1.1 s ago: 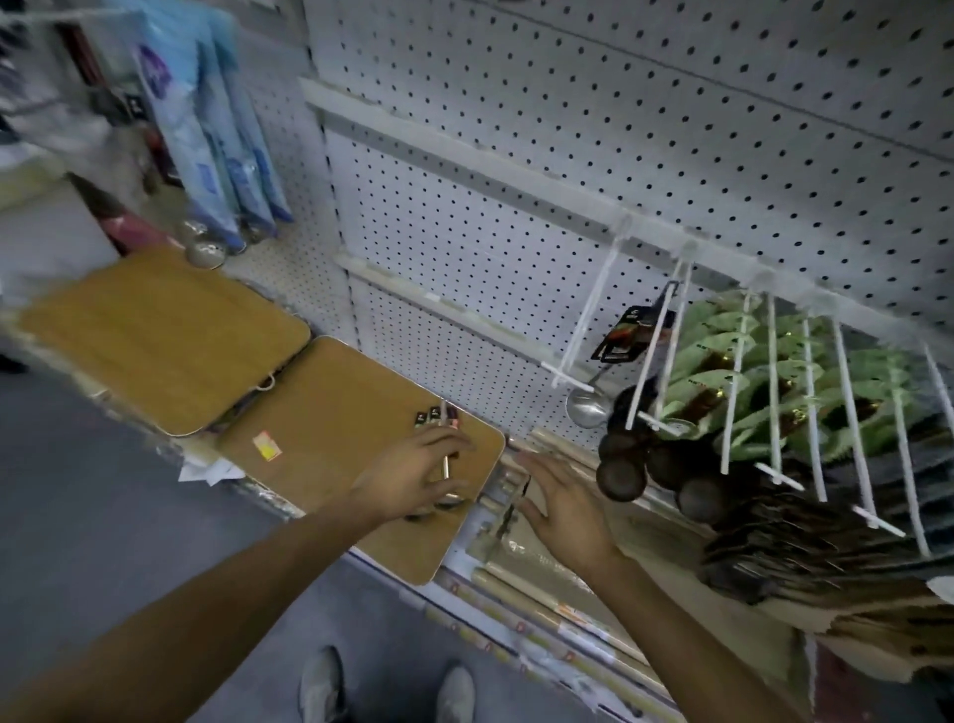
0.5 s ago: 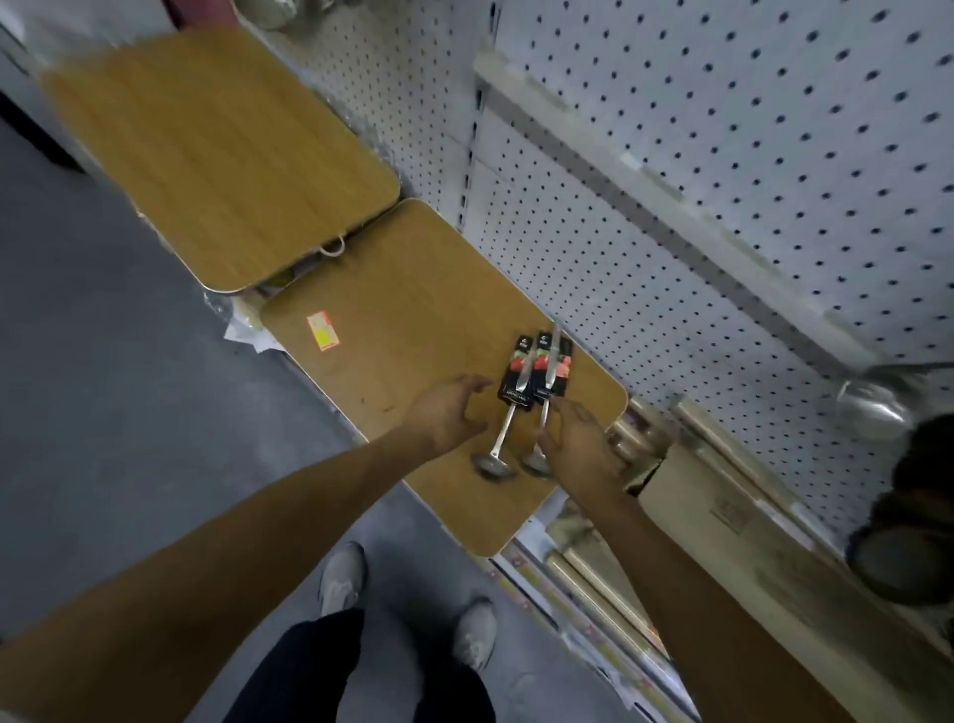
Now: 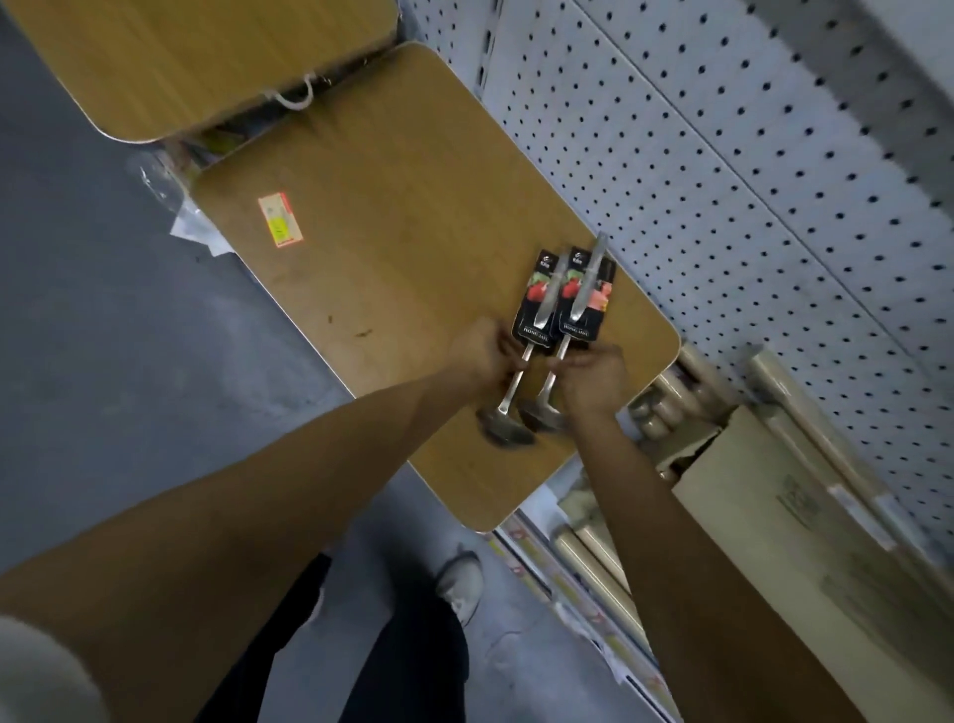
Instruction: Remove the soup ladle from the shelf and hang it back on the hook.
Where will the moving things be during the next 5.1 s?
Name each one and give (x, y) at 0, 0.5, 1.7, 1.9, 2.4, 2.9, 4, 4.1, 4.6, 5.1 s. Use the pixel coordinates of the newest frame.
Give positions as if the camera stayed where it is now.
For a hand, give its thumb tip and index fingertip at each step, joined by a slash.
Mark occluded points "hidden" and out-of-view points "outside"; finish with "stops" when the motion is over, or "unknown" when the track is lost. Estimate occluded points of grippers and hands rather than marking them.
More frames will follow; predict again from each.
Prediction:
steel soup ladle with black label card: (568, 338) (634, 372) hidden hidden hidden hidden hidden hidden hidden hidden
left hand: (513, 373)/(517, 360) (494, 388)/(504, 357) unknown
right hand: (554, 362)/(575, 351) (602, 437)/(640, 400) unknown

